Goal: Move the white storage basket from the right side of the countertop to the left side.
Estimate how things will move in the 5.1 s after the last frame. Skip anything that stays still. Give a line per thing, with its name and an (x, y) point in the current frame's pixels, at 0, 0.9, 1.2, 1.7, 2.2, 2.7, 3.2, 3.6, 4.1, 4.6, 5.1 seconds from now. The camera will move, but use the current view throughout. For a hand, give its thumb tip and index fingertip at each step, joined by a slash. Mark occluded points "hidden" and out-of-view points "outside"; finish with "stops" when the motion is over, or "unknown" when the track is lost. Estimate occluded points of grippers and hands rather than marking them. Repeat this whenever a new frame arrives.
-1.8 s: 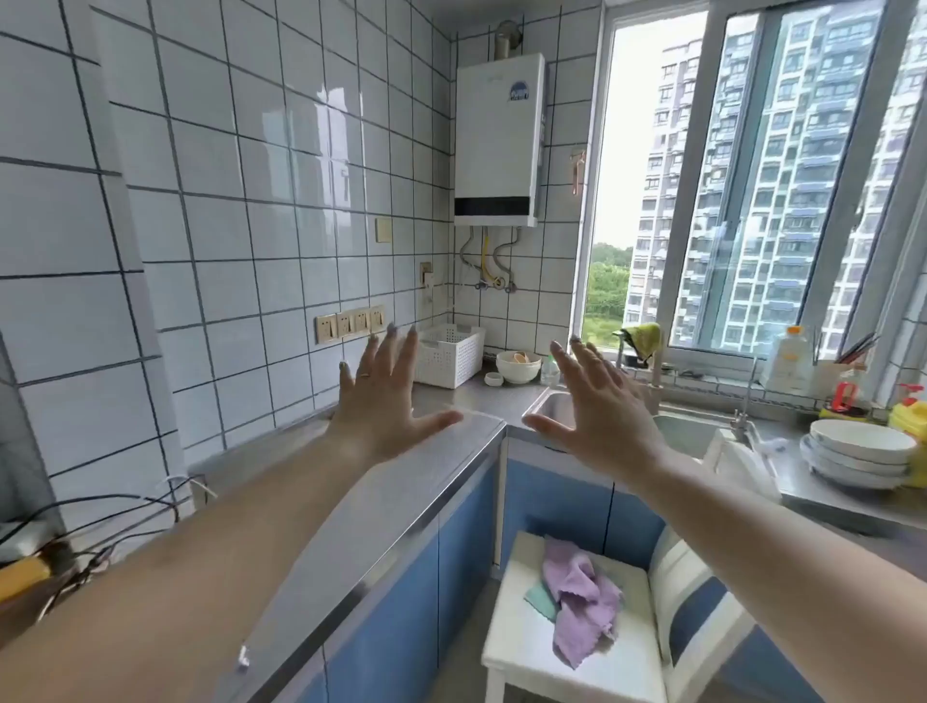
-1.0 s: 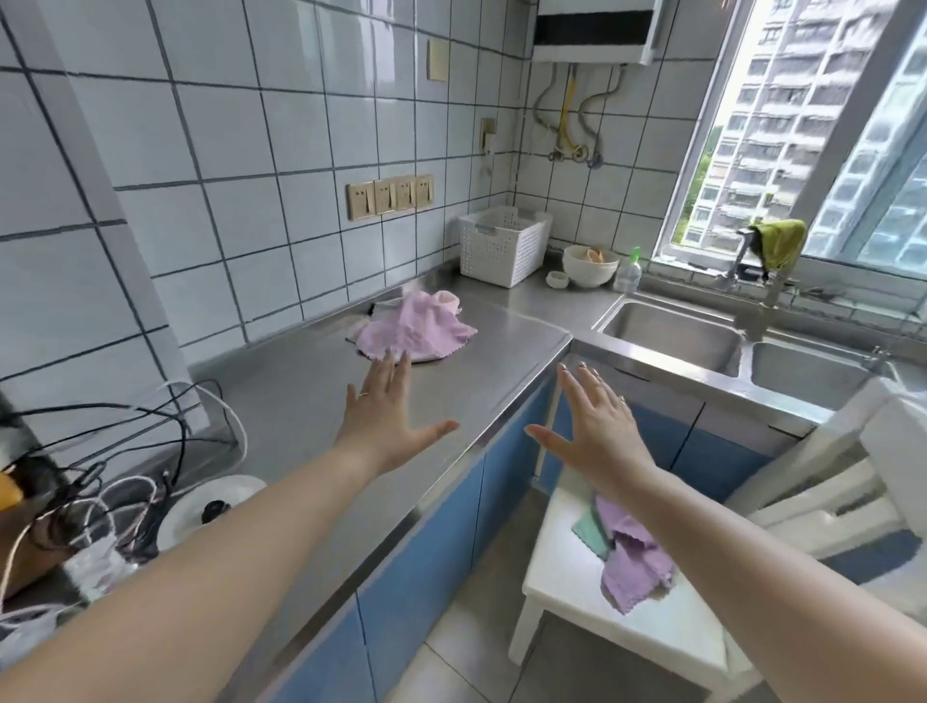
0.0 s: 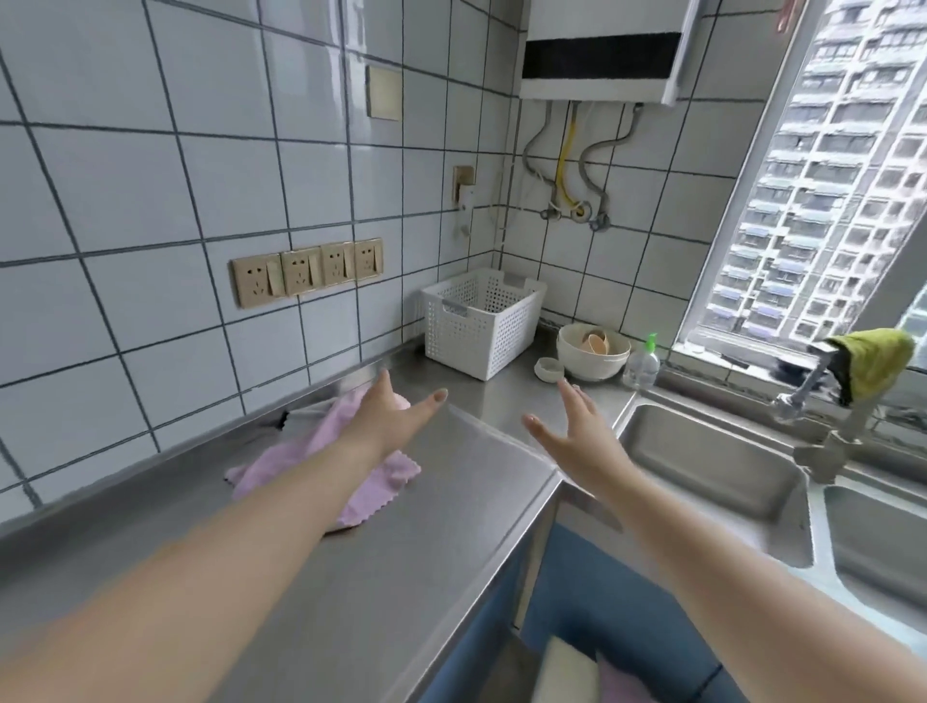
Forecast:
white perforated storage basket: (484, 320) (484, 320) (484, 320) (481, 316) (472, 337) (463, 377) (264, 516) (71, 632) (14, 621) outside outside
left hand: (450, 389)/(392, 370) (465, 303)/(433, 311) (467, 301)/(444, 314) (471, 306)/(468, 319) (441, 311)/(423, 324) (411, 380)/(402, 366) (159, 618)/(119, 581) outside outside outside outside
right hand: (522, 414)/(560, 371) (513, 309)/(530, 312) (508, 307)/(516, 317) (491, 318)/(493, 320) (506, 340)/(500, 330) (525, 404)/(510, 362) (383, 542)/(351, 482) (254, 607)/(199, 557) (184, 579)/(143, 536) (134, 544)/(117, 521) (91, 564)/(164, 507)

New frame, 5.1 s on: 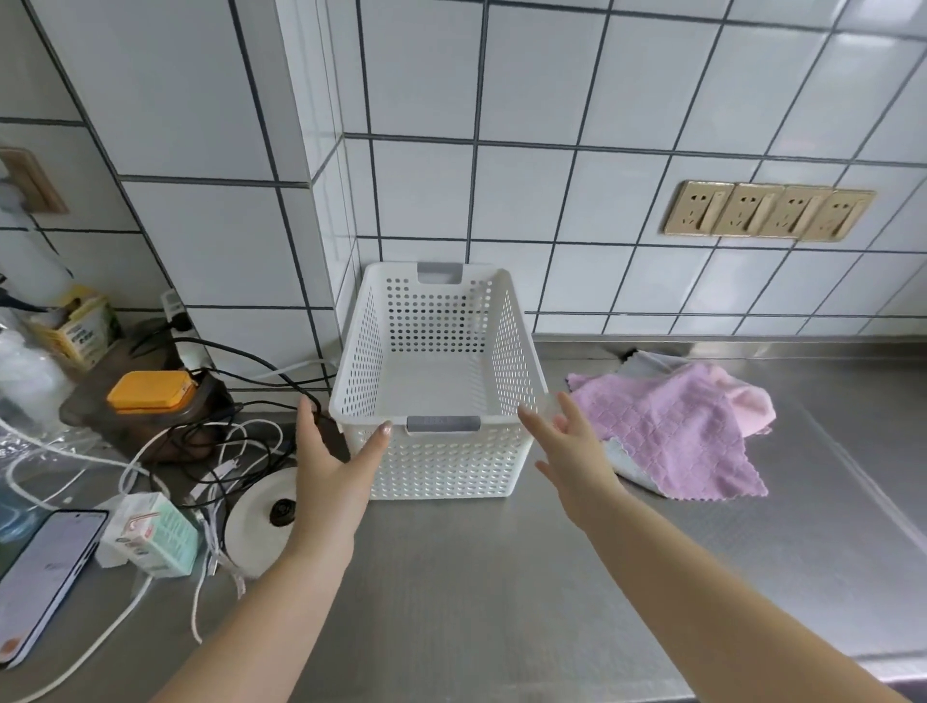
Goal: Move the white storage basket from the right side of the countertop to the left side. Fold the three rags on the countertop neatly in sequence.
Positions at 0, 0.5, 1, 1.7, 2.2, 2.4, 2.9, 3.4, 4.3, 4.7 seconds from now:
left hand: (385, 423)/(305, 390) (570, 613)/(562, 465) unknown
right hand: (519, 406)/(557, 388) (652, 600)/(760, 577) unknown

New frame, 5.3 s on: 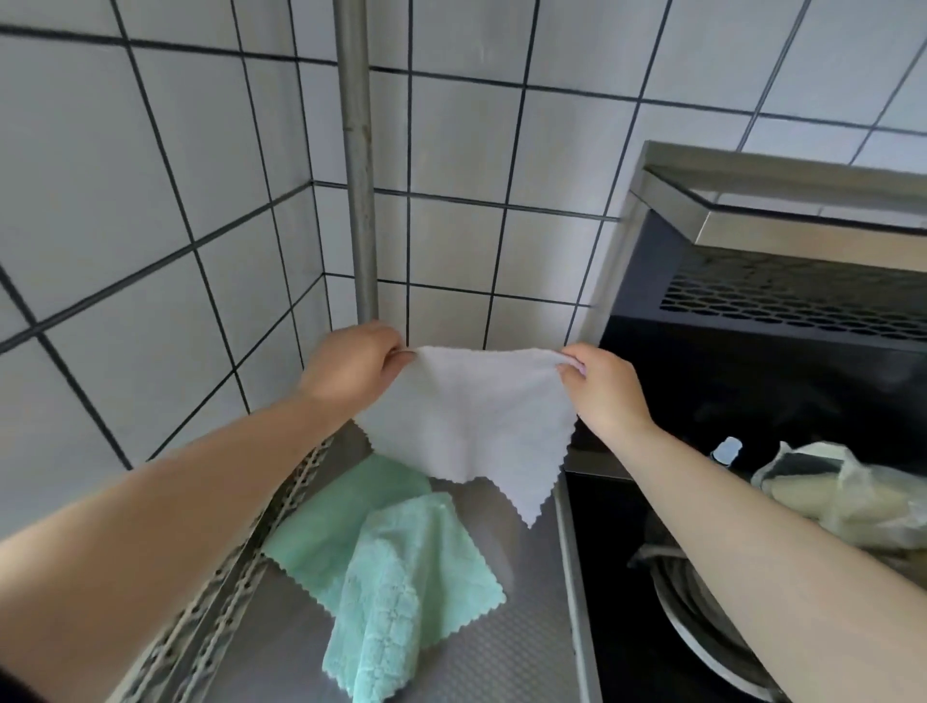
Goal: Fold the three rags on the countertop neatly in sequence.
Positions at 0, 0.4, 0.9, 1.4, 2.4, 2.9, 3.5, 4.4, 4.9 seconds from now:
purple and grey two-sided rag: (475, 417) (510, 502) outside outside outside outside outside outside outside
left hand: (408, 349)/(391, 357) (434, 470)/(417, 454) outside outside outside outside outside outside outside
right hand: (566, 362)/(554, 363) (648, 453)/(642, 453) outside (650, 700)/outside outside outside/(556, 687) (503, 693)/(492, 697) outside outside

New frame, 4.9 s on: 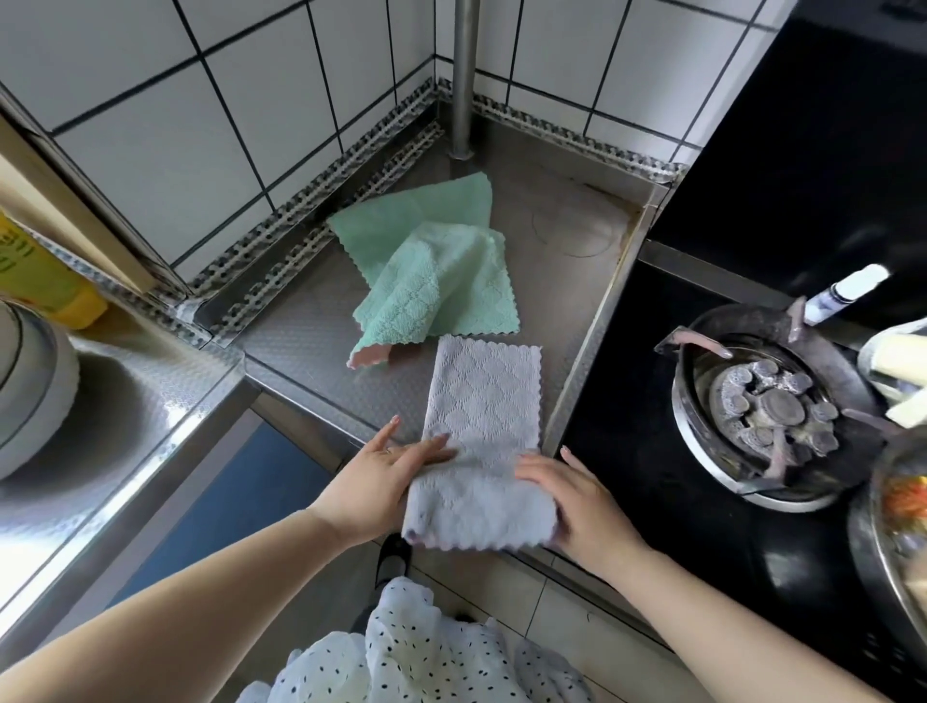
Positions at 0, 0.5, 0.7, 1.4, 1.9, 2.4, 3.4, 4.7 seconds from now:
purple and grey two-sided rag: (481, 449) (486, 386) (488, 388) (477, 384) (483, 388) (469, 395) (287, 328) (269, 323)
green and pink two-sided rag: (436, 287) (436, 287) (436, 287) (436, 287) (436, 287) (436, 287) (436, 287) (420, 249)
left hand: (426, 488)/(445, 433) (437, 373)/(413, 333) (434, 378)/(445, 348) (463, 384)/(457, 348) (442, 378)/(436, 353) (436, 369)/(434, 366) (268, 313)/(275, 263) (383, 187)/(396, 172)
right hand: (540, 511)/(512, 471) (527, 380)/(525, 393) (530, 380)/(531, 395) (479, 395)/(485, 353) (513, 382)/(531, 355) (510, 381)/(517, 364) (324, 338)/(329, 313) (438, 229)/(449, 197)

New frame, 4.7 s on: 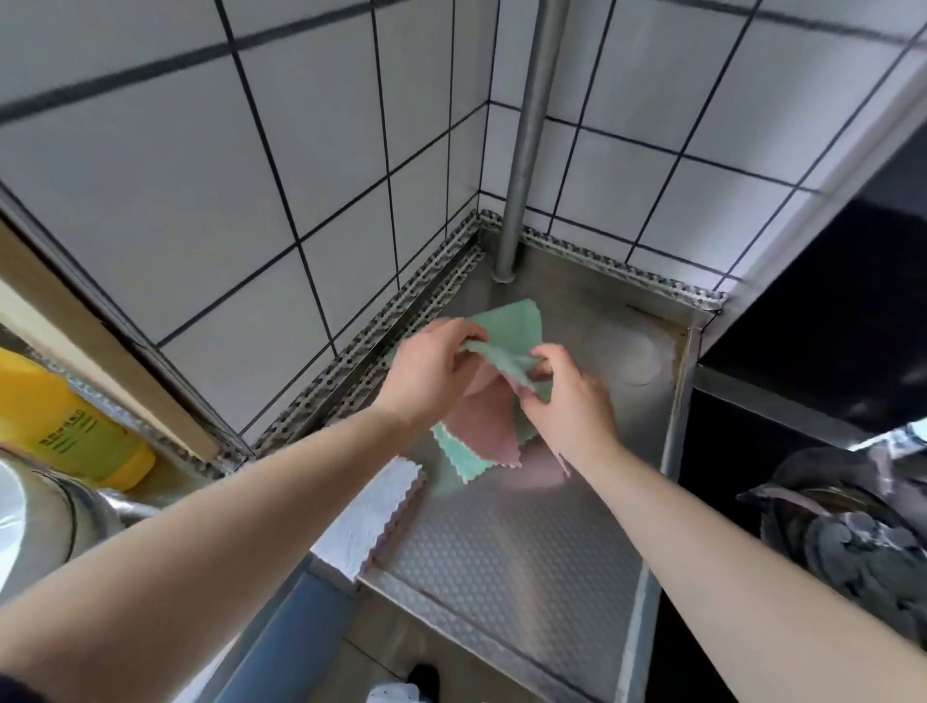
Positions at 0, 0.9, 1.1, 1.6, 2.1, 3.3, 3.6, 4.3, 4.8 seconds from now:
green and pink two-sided rag: (495, 403) (544, 268) (572, 304) (551, 543) (560, 629) (540, 603) (540, 603) (531, 605) (548, 609)
left hand: (470, 356)/(481, 339) (452, 157)/(475, 144) (439, 236)/(466, 218) (426, 587)/(438, 569) (436, 580)/(426, 584) (547, 641)/(516, 575) (528, 622)/(507, 568) (517, 688)/(535, 691) (451, 609)/(472, 608)
right hand: (520, 389)/(529, 357) (704, 243)/(709, 245) (741, 319)/(721, 312) (683, 633)/(693, 647) (693, 604)/(702, 625) (521, 597)/(525, 537) (564, 616)/(572, 562) (540, 544)/(527, 542) (598, 589)/(590, 586)

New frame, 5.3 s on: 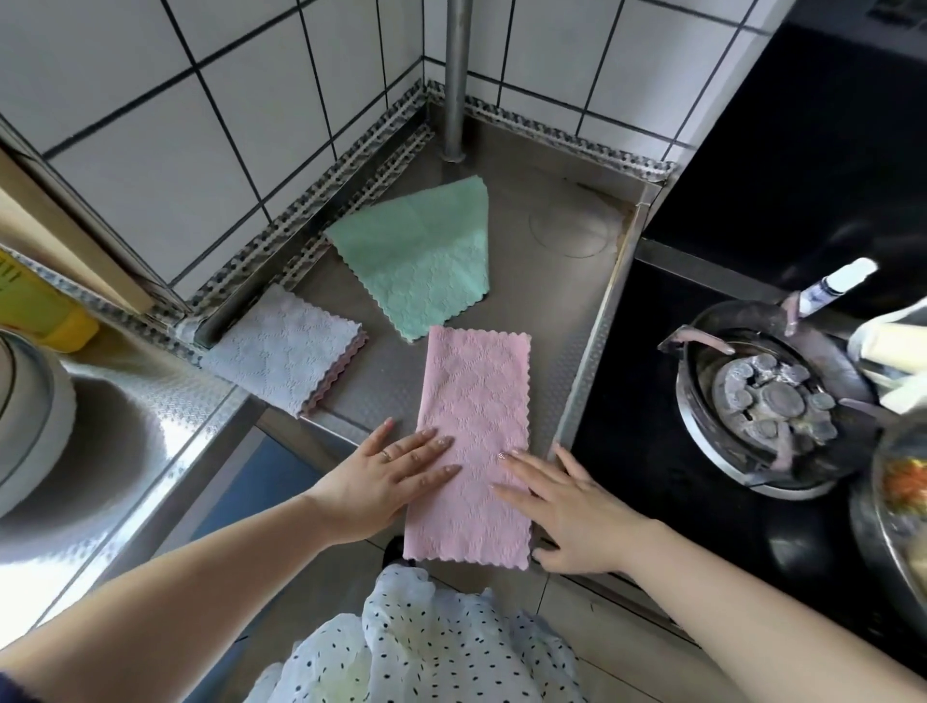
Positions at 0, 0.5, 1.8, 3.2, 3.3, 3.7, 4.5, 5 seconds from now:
green and pink two-sided rag: (472, 445) (474, 441) (472, 366) (423, 352) (380, 343) (277, 344) (269, 334) (269, 334)
left hand: (403, 496)/(455, 457) (412, 482)/(452, 452) (458, 372)/(467, 333) (376, 374)/(390, 340) (339, 367)/(347, 336) (255, 376)/(247, 352) (272, 364)/(258, 327) (274, 372)/(271, 339)
right hand: (533, 541)/(490, 472) (529, 516)/(492, 473) (475, 371)/(480, 327) (468, 351)/(461, 323) (430, 333)/(415, 312) (336, 306)/(307, 296) (273, 347)/(262, 326) (313, 326)/(315, 298)

